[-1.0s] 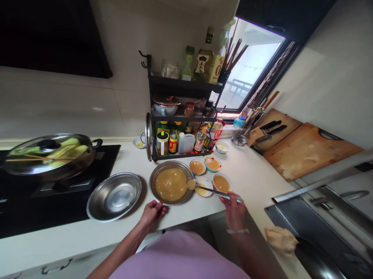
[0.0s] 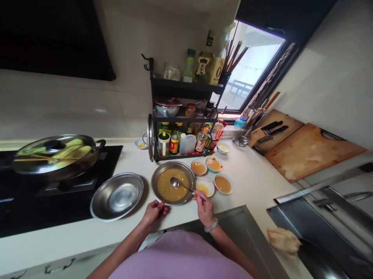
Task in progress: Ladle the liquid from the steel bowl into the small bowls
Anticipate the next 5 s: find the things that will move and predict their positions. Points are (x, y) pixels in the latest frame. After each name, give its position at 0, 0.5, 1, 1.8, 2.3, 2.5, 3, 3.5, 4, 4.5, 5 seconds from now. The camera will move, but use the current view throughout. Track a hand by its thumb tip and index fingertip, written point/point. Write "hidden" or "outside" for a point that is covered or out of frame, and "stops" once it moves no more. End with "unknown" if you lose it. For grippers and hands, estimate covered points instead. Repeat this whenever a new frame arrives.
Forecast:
steel ladle: (186, 188) (186, 189) (209, 190) (202, 187) (188, 186) (190, 188) (207, 190) (218, 191) (193, 184) (190, 184) (210, 189)
right hand: (197, 197)/(192, 193) (204, 188)/(203, 188) (231, 192)/(230, 193) (218, 202)/(213, 195) (199, 189)/(197, 188) (206, 188)/(204, 187) (227, 192)/(227, 193) (232, 203)/(230, 198) (203, 191)/(199, 188) (205, 184)/(203, 184) (230, 192)/(229, 193)

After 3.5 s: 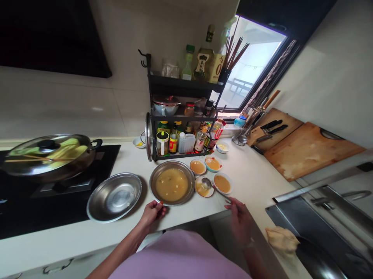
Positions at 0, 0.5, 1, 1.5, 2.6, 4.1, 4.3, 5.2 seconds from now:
steel ladle: (217, 191) (192, 184) (189, 184) (209, 189) (194, 189) (200, 189) (189, 191) (216, 190)
right hand: (232, 203)/(230, 199) (202, 192)/(199, 188) (204, 184)/(202, 183) (229, 192)/(229, 193) (206, 190)/(204, 189) (215, 200)/(211, 195) (202, 195)/(200, 193) (238, 195)/(236, 196)

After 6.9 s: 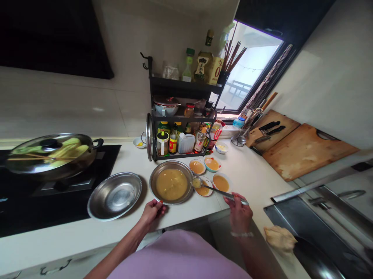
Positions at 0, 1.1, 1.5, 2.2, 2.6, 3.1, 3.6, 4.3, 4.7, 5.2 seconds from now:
steel ladle: (214, 189) (191, 190) (200, 189) (220, 187) (198, 189) (194, 192) (210, 189) (212, 187) (193, 190) (196, 190)
right hand: (235, 194)/(234, 194) (208, 190)/(207, 190) (221, 191)/(220, 192) (233, 203)/(232, 199) (209, 200)/(206, 196) (212, 192)/(211, 192) (232, 193)/(231, 194) (229, 210)/(224, 202) (203, 197)/(200, 194) (214, 192)/(213, 192)

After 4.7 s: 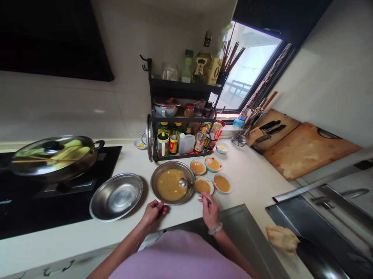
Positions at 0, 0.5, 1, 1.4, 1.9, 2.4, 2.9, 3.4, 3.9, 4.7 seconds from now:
steel ladle: (194, 190) (197, 190) (217, 189) (223, 187) (198, 191) (191, 194) (206, 189) (223, 184) (199, 192) (197, 192)
left hand: (167, 201)/(161, 206) (167, 201)/(161, 206) (167, 200)/(162, 206) (167, 200)/(161, 206) (167, 201)/(161, 206) (167, 200)/(161, 206) (167, 201)/(161, 206) (167, 201)/(161, 205) (166, 201)/(161, 206) (154, 208)/(153, 215)
right hand: (204, 198)/(200, 194) (215, 192)/(214, 192) (239, 194)/(238, 195) (238, 204)/(235, 198) (212, 201)/(207, 196) (208, 193)/(207, 193) (228, 193)/(227, 193) (238, 204)/(234, 197) (216, 204)/(211, 198) (218, 195)/(218, 196)

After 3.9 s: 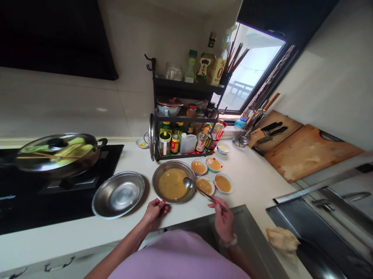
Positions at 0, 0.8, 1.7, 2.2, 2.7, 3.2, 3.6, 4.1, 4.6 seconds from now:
steel ladle: (200, 191) (198, 191) (202, 190) (183, 196) (185, 195) (168, 188) (157, 188) (177, 185) (178, 183)
shallow steel bowl: (118, 195) (118, 195) (117, 196) (123, 190) (127, 191) (128, 195) stops
left hand: (168, 199)/(162, 204) (155, 206)/(154, 213) (110, 217)/(104, 220) (115, 209)/(105, 206) (116, 210)/(107, 204) (117, 215)/(108, 208) stops
right hand: (218, 203)/(212, 198) (220, 195)/(219, 196) (219, 208)/(215, 201) (193, 199)/(194, 197) (199, 196)/(201, 196) (185, 187)/(186, 186) (169, 200)/(166, 195) (190, 185)/(190, 185) (192, 183)/(193, 182)

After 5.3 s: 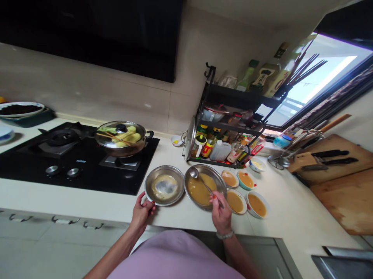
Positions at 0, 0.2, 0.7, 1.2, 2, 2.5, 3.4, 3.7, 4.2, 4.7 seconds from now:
steel ladle: (205, 184) (211, 187) (213, 189) (197, 186) (208, 192) (211, 189) (212, 189) (209, 193) (212, 190) (196, 187)
right hand: (214, 198)/(211, 192) (219, 193)/(218, 191) (229, 192)/(228, 193) (214, 193)/(211, 191) (224, 194)/(224, 195) (229, 193)/(228, 193) (219, 198)/(217, 194) (225, 196)/(224, 196) (229, 193)/(228, 194) (212, 197)/(208, 192)

